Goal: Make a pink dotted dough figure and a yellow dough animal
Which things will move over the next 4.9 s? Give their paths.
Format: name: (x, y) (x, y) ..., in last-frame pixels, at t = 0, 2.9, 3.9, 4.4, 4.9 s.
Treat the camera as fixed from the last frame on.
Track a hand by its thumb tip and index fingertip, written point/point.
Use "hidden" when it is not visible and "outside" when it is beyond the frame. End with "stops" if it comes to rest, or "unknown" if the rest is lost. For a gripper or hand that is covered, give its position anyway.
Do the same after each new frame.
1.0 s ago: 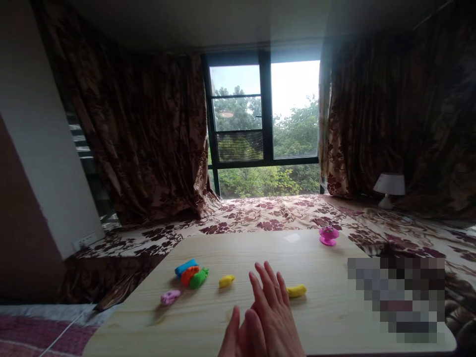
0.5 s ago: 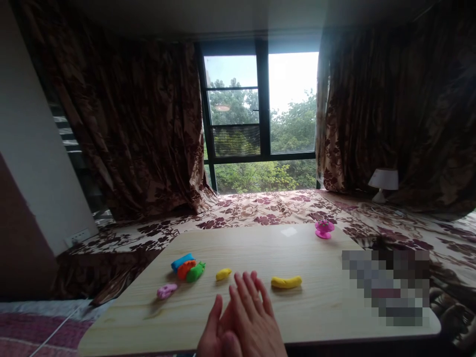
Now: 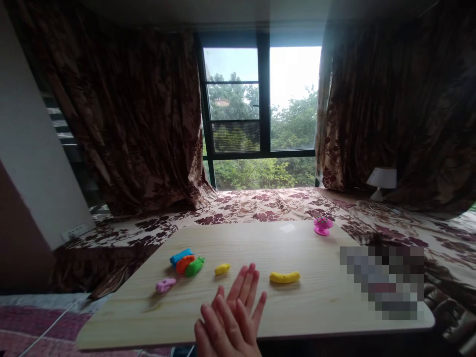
left hand: (223, 293)/(245, 268) (234, 288)/(257, 274) (237, 286)/(257, 269) (242, 292)/(267, 279) (239, 292)/(258, 277)
right hand: (215, 333)/(206, 302) (233, 320)/(229, 279) outside/(200, 329) (221, 339)/(209, 307) (236, 311)/(228, 278)

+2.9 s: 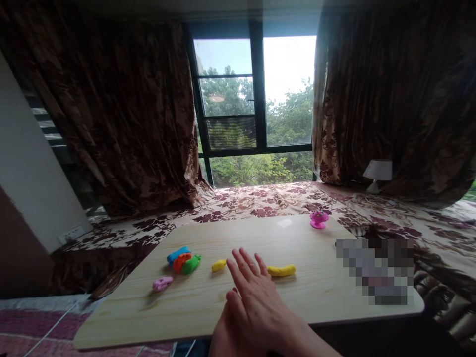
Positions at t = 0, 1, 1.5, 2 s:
left hand: (227, 284)/(250, 269) (231, 282)/(251, 264) (236, 287)/(260, 273) (233, 287)/(251, 272)
right hand: (225, 315)/(222, 275) (211, 353)/(191, 326) (214, 334)/(201, 304) (229, 306)/(220, 274)

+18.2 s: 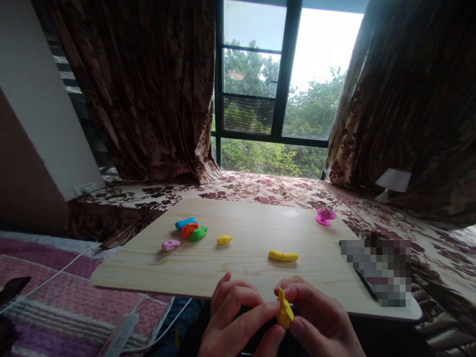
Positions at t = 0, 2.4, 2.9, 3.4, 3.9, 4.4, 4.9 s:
long yellow dough roll: (283, 257) (283, 257) (283, 257) (283, 257) (281, 257) (263, 283) (266, 275)
yellow dough head with pointed ears: (284, 310) (274, 308) (276, 291) (265, 292) (238, 274) (238, 271) (244, 268)
right hand: (293, 322)/(285, 302) (281, 319)/(279, 302) (285, 300)/(284, 289) (288, 297)/(283, 289) (279, 256)/(275, 249) (266, 297)/(257, 272) (270, 279)/(258, 269)

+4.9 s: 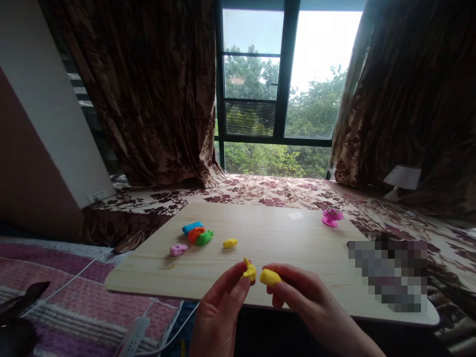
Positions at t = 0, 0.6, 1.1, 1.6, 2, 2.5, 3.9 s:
yellow dough head with pointed ears: (250, 272) (253, 273) (257, 275) (254, 273) (254, 276) (256, 276) (262, 266)
left hand: (249, 277)/(244, 264) (254, 281)/(249, 265) (262, 285)/(260, 270) (254, 282)/(251, 268) (257, 282)/(250, 268) (258, 283)/(253, 270) (268, 276)/(262, 261)
right hand: (276, 283)/(264, 272) (272, 285)/(263, 274) (270, 289)/(262, 278) (267, 291)/(261, 279) (267, 293)/(259, 283) (265, 294)/(259, 286) (269, 272)/(266, 264)

